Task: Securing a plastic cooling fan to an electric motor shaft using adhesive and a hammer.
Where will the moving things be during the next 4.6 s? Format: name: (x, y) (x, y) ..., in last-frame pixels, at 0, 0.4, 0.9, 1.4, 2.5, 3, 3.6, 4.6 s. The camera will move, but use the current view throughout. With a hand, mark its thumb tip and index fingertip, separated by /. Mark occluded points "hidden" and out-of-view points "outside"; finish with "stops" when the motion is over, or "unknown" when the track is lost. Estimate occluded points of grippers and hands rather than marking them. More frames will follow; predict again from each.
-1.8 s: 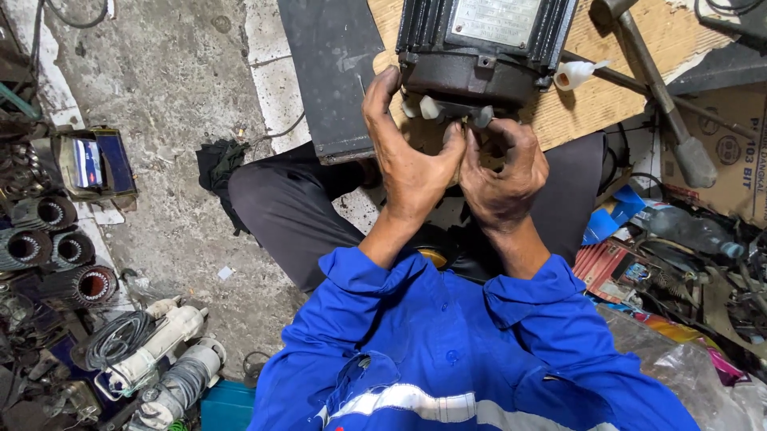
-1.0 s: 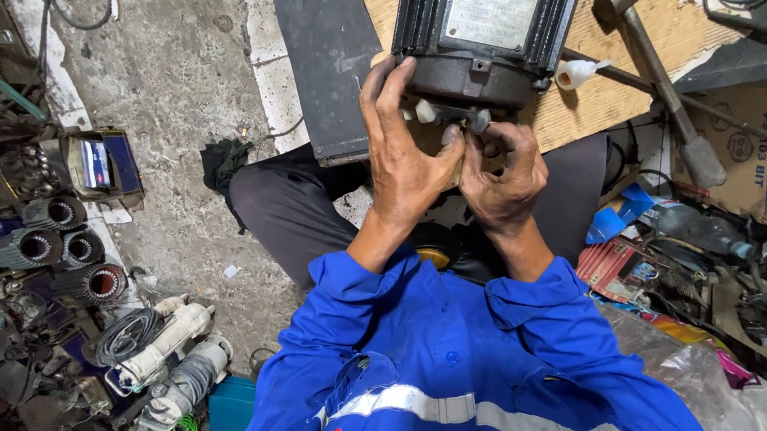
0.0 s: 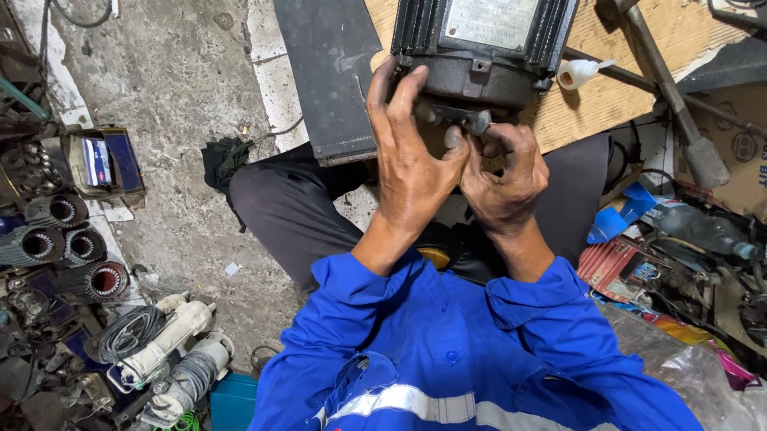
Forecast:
small white glue bottle: (578, 73) (578, 73) (578, 73) (578, 73) (578, 73) (578, 78) (563, 161) (502, 176)
left hand: (456, 128)/(420, 73) (458, 130)/(426, 77) (457, 130)/(417, 75) (451, 131)/(414, 76) (453, 137)/(420, 87) (449, 139)/(416, 86) (451, 136)/(392, 70) (454, 142)/(389, 78)
right hand: (464, 132)/(492, 127) (476, 138)/(492, 127) (472, 140)/(487, 130) (464, 138)/(504, 116) (572, 115)/(618, 83) (566, 78)/(602, 52) (555, 153)/(579, 142) (506, 179)/(514, 167)

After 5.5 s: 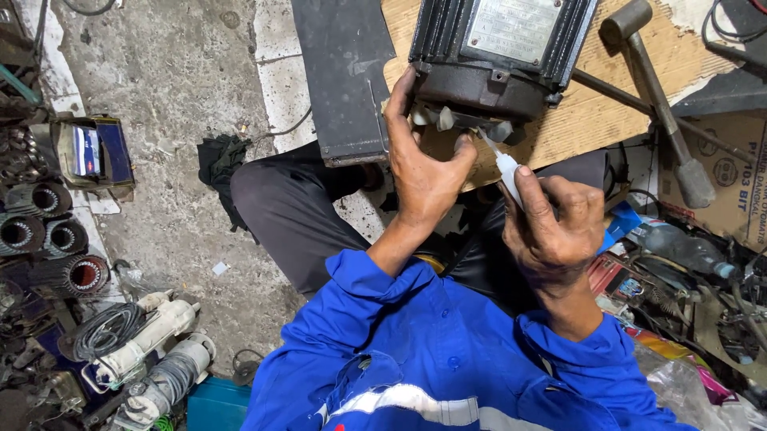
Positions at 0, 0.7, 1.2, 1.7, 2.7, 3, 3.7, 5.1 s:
small white glue bottle: (509, 175) (506, 174) (625, 163) (579, 104) stops
right hand: (514, 180)/(522, 168) (512, 183)/(518, 167) (593, 163)/(628, 146) (556, 113)/(588, 93) (484, 140)/(521, 133) (479, 136)/(517, 141) (479, 137)/(518, 147) (475, 149)/(473, 134)

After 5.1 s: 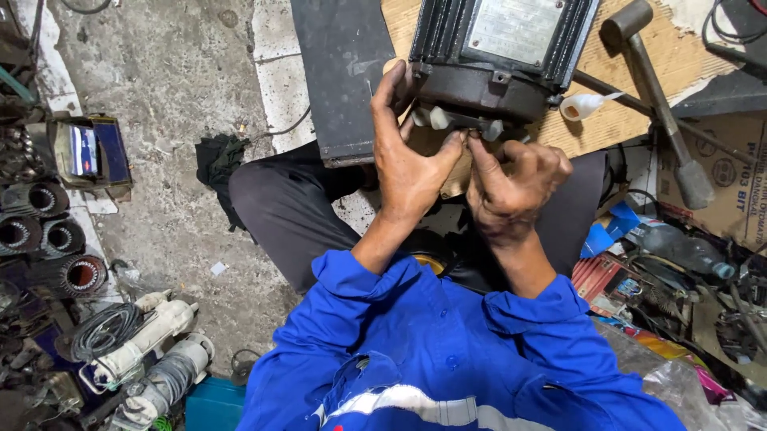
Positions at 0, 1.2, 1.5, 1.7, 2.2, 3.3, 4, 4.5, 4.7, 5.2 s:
small white glue bottle: (581, 107) (581, 107) (581, 107) (581, 107) (581, 107) (571, 109) (536, 201) (511, 193) (509, 189) (504, 184)
left hand: (460, 137)/(399, 69) (455, 134)/(401, 76) (460, 135)/(407, 97) (459, 131)/(407, 100) (461, 128)/(415, 96) (464, 147)/(411, 100) (463, 144)/(406, 101) (462, 148)/(409, 105) stops
right hand: (473, 149)/(472, 133) (474, 159)/(480, 143) (484, 137)/(520, 135) (479, 132)/(508, 117) (472, 132)/(500, 117) (559, 111)/(582, 97) (527, 200)/(550, 185) (511, 195)/(518, 181) (509, 191)/(516, 179) (503, 189)/(511, 173)

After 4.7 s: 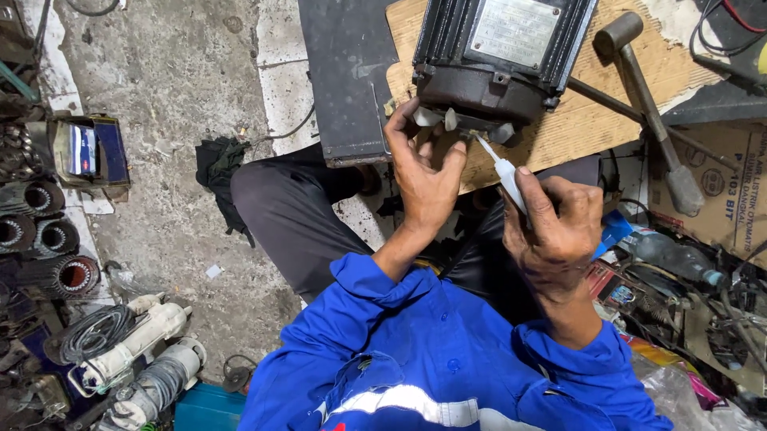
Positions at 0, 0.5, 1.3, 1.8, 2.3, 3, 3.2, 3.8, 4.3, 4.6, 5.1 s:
small white glue bottle: (511, 182) (506, 177) (503, 177) (506, 176) (512, 175) (511, 179) (509, 178) (659, 139) outside outside hidden
plastic motor cooling fan: (465, 125) (463, 124) (463, 123) (463, 123) (463, 123) (462, 123) (461, 123) (465, 122) (471, 113) (472, 115) (469, 108)
left hand: (462, 144)/(415, 102) (461, 146)/(416, 102) (461, 146)/(419, 102) (460, 146)/(419, 103) (458, 146)/(419, 105) (456, 145)/(419, 105) (455, 145)/(419, 105) (425, 131)/(408, 101) (406, 121)/(396, 98) (409, 117)/(397, 97) (423, 125)/(408, 98)
right hand: (510, 185)/(517, 173) (504, 182)/(513, 167) (507, 183)/(511, 169) (511, 183)/(516, 169) (513, 182)/(520, 167) (511, 182)/(520, 170) (510, 182)/(519, 170) (642, 136)/(671, 119) outside outside outside

